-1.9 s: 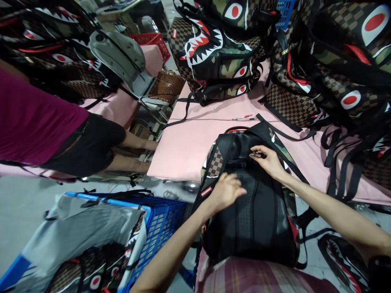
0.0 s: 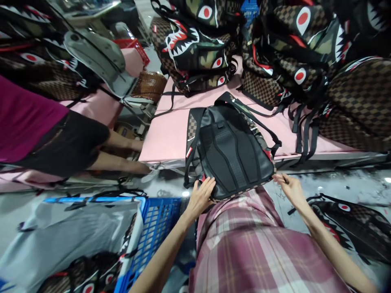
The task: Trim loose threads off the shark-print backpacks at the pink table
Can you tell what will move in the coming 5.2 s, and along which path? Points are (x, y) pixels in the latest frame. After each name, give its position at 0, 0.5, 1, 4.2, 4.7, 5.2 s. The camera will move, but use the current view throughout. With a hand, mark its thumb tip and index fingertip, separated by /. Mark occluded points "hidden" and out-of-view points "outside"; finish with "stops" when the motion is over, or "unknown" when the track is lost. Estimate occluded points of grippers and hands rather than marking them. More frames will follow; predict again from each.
shark-print checkered backpack: (232, 151) (243, 139) (244, 137) (229, 148) (224, 152) (229, 149)
small black thread snips: (285, 180) (260, 185) (277, 169) (277, 151) (270, 145) (247, 97)
left hand: (217, 199)/(216, 182) (239, 184)/(239, 172) (241, 186)/(238, 171) (182, 159)/(192, 159) (182, 161)/(190, 162) (184, 115)/(180, 109)
right hand: (277, 178)/(272, 179) (262, 181)/(255, 171) (275, 167)/(270, 160) (265, 153)/(270, 156) (267, 145)/(274, 135) (240, 101)/(239, 107)

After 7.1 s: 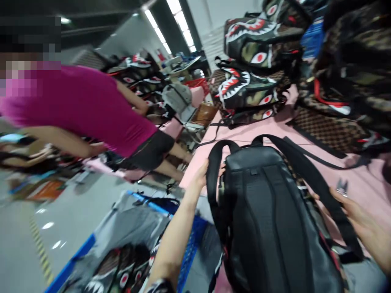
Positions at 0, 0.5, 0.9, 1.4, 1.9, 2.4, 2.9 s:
shark-print checkered backpack: (269, 220) (266, 214) (267, 216) (270, 218) (279, 226) stops
small black thread snips: hidden hidden hidden (350, 203) (368, 233) (352, 232) (376, 230)

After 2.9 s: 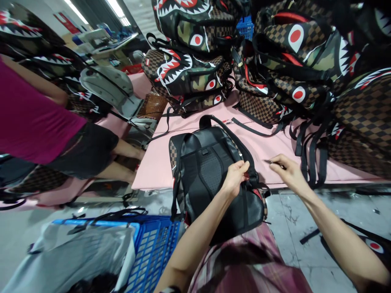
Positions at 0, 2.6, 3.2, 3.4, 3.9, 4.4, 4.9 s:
shark-print checkered backpack: (217, 181) (215, 179) (208, 184) (207, 183) (205, 186) stops
small black thread snips: (273, 164) (246, 192) (173, 211) (170, 211) (171, 211) (170, 213) (174, 202)
left hand: (252, 161)/(248, 169) (160, 219)/(161, 214) (163, 218)/(170, 214) (163, 218)/(170, 213) (161, 220)/(170, 217) (162, 222)/(174, 217) (187, 223)/(174, 204)
right hand: (270, 164)/(269, 162) (237, 197)/(242, 184) (174, 212)/(173, 209) (174, 211)/(173, 209) (176, 213)/(173, 211) (175, 214)/(172, 212) (160, 214)/(177, 210)

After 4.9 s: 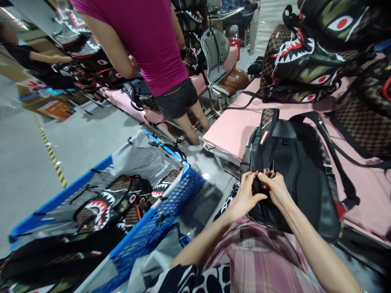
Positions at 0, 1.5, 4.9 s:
shark-print checkered backpack: (290, 175) (291, 176) (288, 24)
small black thread snips: (271, 170) (379, 192) hidden
left hand: (265, 193)/(259, 171) (229, 171)/(228, 170) (282, 48)/(296, 31)
right hand: (258, 172)/(266, 178) (362, 182)/(358, 178) unknown

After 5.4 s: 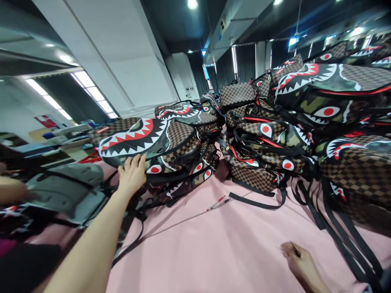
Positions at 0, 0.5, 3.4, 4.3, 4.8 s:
shark-print checkered backpack: (150, 146) (161, 158) stops
small black thread snips: (293, 250) (311, 264) outside outside outside
shark-print backpack with red lining: (357, 175) (357, 175) outside outside outside
left hand: (144, 172)/(144, 156) (174, 238)/(176, 222) outside outside outside
right hand: (289, 254)/(286, 254) (304, 255)/(297, 261) outside outside outside

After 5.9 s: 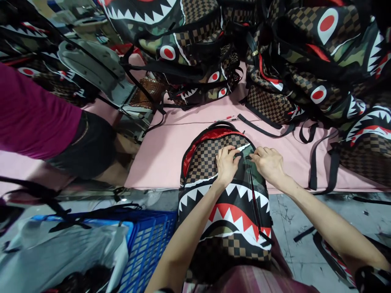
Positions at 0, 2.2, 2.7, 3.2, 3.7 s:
small black thread snips: (249, 157) (282, 177) stops
shark-print backpack with red lining: (224, 199) (218, 215) (212, 212) (230, 210) (219, 219)
left hand: (239, 157)/(240, 152) (248, 210)/(243, 211) (231, 185)/(231, 185) (184, 176)/(183, 168) (171, 244)/(167, 260)

